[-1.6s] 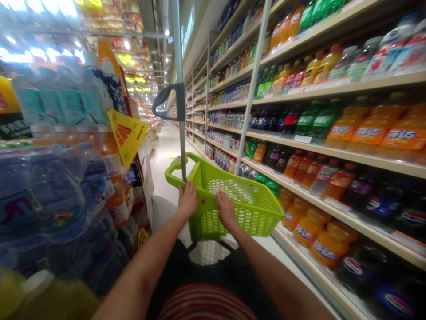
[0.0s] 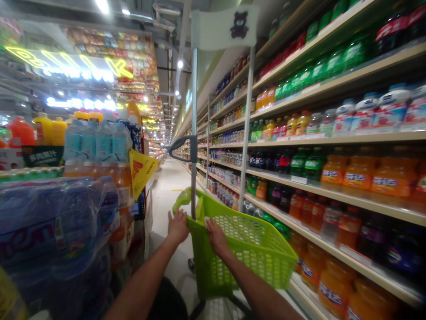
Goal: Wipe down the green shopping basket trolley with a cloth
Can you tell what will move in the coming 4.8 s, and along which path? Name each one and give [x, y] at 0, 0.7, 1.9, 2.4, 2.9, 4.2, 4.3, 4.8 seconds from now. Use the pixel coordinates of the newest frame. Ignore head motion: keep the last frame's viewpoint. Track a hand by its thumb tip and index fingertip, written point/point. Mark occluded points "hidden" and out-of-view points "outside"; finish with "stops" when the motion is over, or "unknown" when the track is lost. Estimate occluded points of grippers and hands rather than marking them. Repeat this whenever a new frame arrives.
green shopping basket trolley: [233, 236] [233, 242] [230, 233] [229, 227] stops
small white cloth: [208, 220] [193, 196] [200, 226] [202, 213] [204, 230] [210, 213] [207, 213] [211, 215]
right hand: [244, 216]/[239, 204] [231, 205]/[223, 201] [236, 239]/[229, 231] [235, 228]/[229, 219] [240, 245]/[232, 236] [241, 227]/[235, 217] [239, 223]/[234, 213] [247, 227]/[240, 217]

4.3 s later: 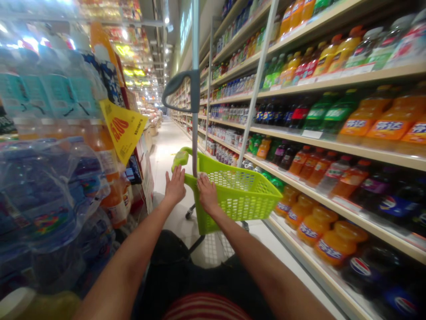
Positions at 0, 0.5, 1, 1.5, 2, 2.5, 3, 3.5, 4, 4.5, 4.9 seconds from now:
green shopping basket trolley: [226, 188] [227, 189] [223, 184] [218, 184] [211, 181] [204, 182] stops
small white cloth: [202, 178] [207, 179] [210, 178] [200, 177] [203, 177] [214, 176] [211, 175] [216, 174] [219, 172] [218, 172] [238, 171]
left hand: [215, 183]/[218, 167] [223, 185]/[223, 168] [229, 178]/[228, 167] [229, 179]/[228, 170] [235, 181]/[232, 171] [230, 187]/[229, 167] [230, 184]/[230, 167] stops
right hand: [237, 184]/[231, 175] [245, 187]/[237, 178] [243, 184]/[240, 173] [236, 179]/[231, 171] [240, 176]/[235, 169] [253, 174]/[248, 169] [250, 175]/[244, 167] [253, 174]/[247, 168] [255, 173]/[249, 168] [255, 175]/[250, 169] [271, 173]/[268, 167]

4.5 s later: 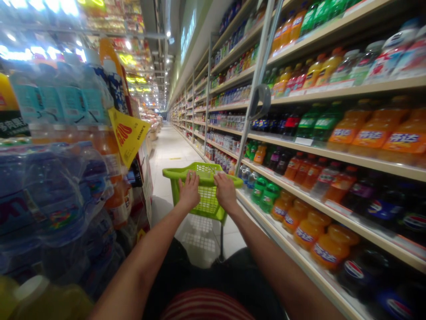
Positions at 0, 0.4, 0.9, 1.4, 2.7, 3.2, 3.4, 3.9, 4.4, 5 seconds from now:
green shopping basket trolley: [204, 188] [205, 187] [206, 187] [207, 188] [210, 187] stops
small white cloth: [218, 175] [237, 174] [232, 177] [229, 176] [205, 172] [203, 171] [205, 171] [208, 173] [204, 175] [193, 175]
left hand: [231, 188]/[233, 171] [230, 189]/[232, 171] [232, 190]/[235, 172] [231, 190]/[232, 172] [228, 190]/[229, 173] [233, 182]/[234, 164] [237, 183]/[237, 164] [237, 177]/[240, 169] [234, 174]/[232, 163] [222, 176]/[227, 169]
right hand: [253, 178]/[248, 172] [268, 176]/[265, 171] [264, 179]/[261, 173] [259, 182]/[255, 173] [239, 182]/[233, 173] [237, 171]/[237, 162] [237, 170]/[238, 162] [254, 168]/[256, 158] [254, 174]/[252, 169] [253, 178]/[250, 173]

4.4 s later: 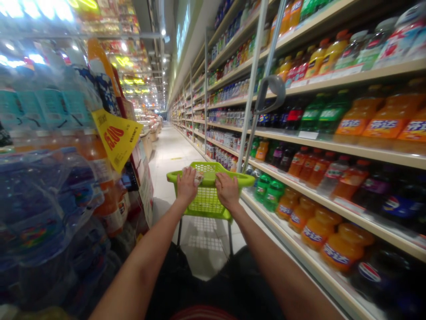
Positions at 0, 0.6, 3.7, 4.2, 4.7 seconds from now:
small white cloth: [197, 179] [186, 179] [202, 179] [202, 181] [207, 179]
left hand: [229, 177]/[227, 164] [217, 179]/[222, 171] [234, 177]/[237, 169] [234, 178]/[236, 169] [238, 177]/[240, 169]

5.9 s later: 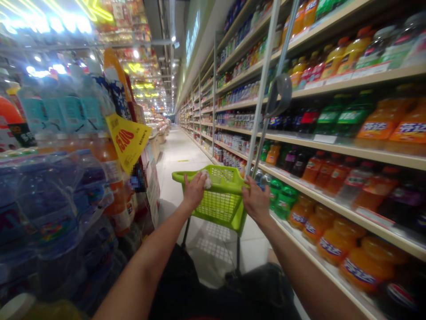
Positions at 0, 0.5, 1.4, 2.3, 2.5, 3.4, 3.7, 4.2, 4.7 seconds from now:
small white cloth: [206, 180] [202, 174] [179, 178] [195, 177] [201, 180] [215, 179] [211, 178] [211, 175] [214, 179]
left hand: [238, 179]/[243, 172] [234, 174]/[236, 167] [214, 177]/[217, 171] [228, 178]/[232, 170] [231, 180]/[236, 172] [244, 180]/[251, 173] [241, 178]/[246, 170] [243, 174]/[246, 168] [248, 186]/[243, 167]
right hand: [277, 182]/[279, 171] [261, 184]/[260, 174] [267, 185]/[264, 176] [263, 183]/[263, 177] [263, 184]/[263, 177] [262, 184]/[262, 176] [262, 184]/[262, 175] [263, 184]/[263, 173] [249, 181]/[249, 173]

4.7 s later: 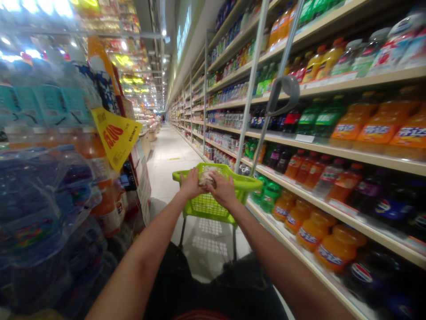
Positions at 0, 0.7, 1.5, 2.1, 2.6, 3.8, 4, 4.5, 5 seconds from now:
green shopping basket trolley: [212, 190] [206, 191] [202, 189] stops
small white cloth: [207, 177] [224, 180] [244, 176] [237, 174] [218, 174] [225, 175] [223, 175] [220, 172] [206, 176]
left hand: [241, 183]/[236, 165] [228, 179]/[228, 171] [227, 180]/[223, 171] [222, 181]/[218, 171] [219, 181]/[213, 169] [224, 184]/[223, 175] [223, 183]/[222, 173] [229, 185]/[226, 177] [232, 183]/[228, 179]
right hand: [242, 178]/[242, 170] [257, 182]/[254, 178] [277, 182]/[273, 170] [271, 181]/[268, 168] [254, 183]/[248, 169] [257, 181]/[254, 168] [254, 181]/[251, 167] [254, 179]/[251, 164] [243, 186]/[236, 172]

